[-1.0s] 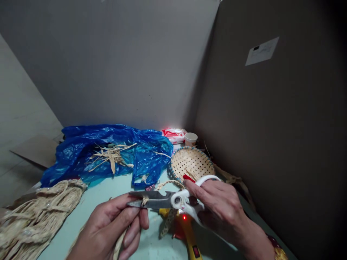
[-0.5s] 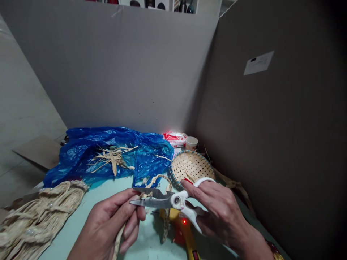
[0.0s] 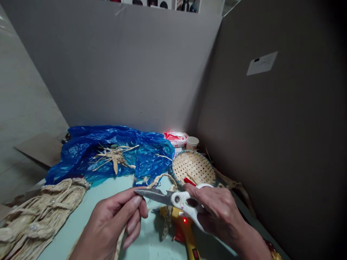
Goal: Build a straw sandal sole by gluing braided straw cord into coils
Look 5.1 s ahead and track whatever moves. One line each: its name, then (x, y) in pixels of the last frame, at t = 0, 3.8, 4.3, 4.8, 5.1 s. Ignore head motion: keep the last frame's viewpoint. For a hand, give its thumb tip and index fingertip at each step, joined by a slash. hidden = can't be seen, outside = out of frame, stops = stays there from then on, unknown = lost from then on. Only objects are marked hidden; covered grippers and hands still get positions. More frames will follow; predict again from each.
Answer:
white-handled scissors: (177, 199) (215, 169) (224, 172) (196, 163) (195, 165)
coiled straw sole with braided cord tail: (119, 243) (187, 220) (195, 228) (142, 220) (116, 221)
right hand: (204, 205)/(184, 188) (190, 198)/(196, 177) (199, 205)/(198, 177) (192, 184)/(195, 171) (200, 180)/(201, 172)

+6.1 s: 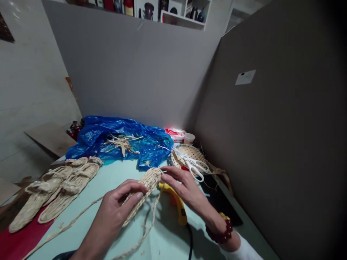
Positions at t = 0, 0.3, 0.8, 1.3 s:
coiled straw sole with braided cord tail: (141, 195) (142, 214) (139, 215) (140, 209)
left hand: (143, 190)/(146, 195) (146, 195)/(144, 176) (147, 190)/(146, 190) (144, 190)/(146, 190)
right hand: (162, 173)/(159, 174) (160, 181)/(155, 183) (156, 187)/(147, 188) (155, 191)/(147, 200)

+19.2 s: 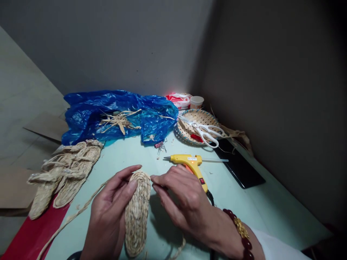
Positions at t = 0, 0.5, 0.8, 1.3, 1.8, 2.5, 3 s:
coiled straw sole with braided cord tail: (137, 213) (142, 217) (142, 221) (121, 218) (110, 212) (65, 203) (123, 199)
left hand: (140, 181)/(135, 168) (148, 177)/(146, 172) (149, 175)/(146, 175) (130, 172)/(126, 167) (116, 152)/(114, 149) (66, 143)/(77, 140) (111, 157)/(116, 155)
right hand: (158, 187)/(151, 184) (156, 193)/(150, 190) (153, 197)/(149, 193) (149, 214)/(141, 204) unknown

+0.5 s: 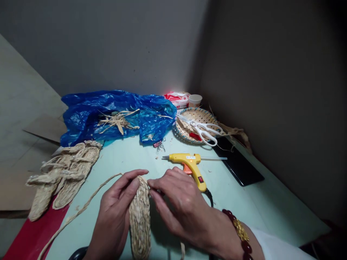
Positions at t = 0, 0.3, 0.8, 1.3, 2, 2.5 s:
coiled straw sole with braided cord tail: (140, 217) (140, 220) (118, 218) (106, 212) (60, 205) (121, 200)
left hand: (145, 177)/(144, 172) (146, 175)/(144, 174) (127, 173)/(123, 167) (112, 152)/(110, 150) (61, 144)/(74, 141) (108, 158)/(113, 156)
right hand: (154, 193)/(147, 190) (150, 196)/(146, 192) (146, 214)/(138, 204) unknown

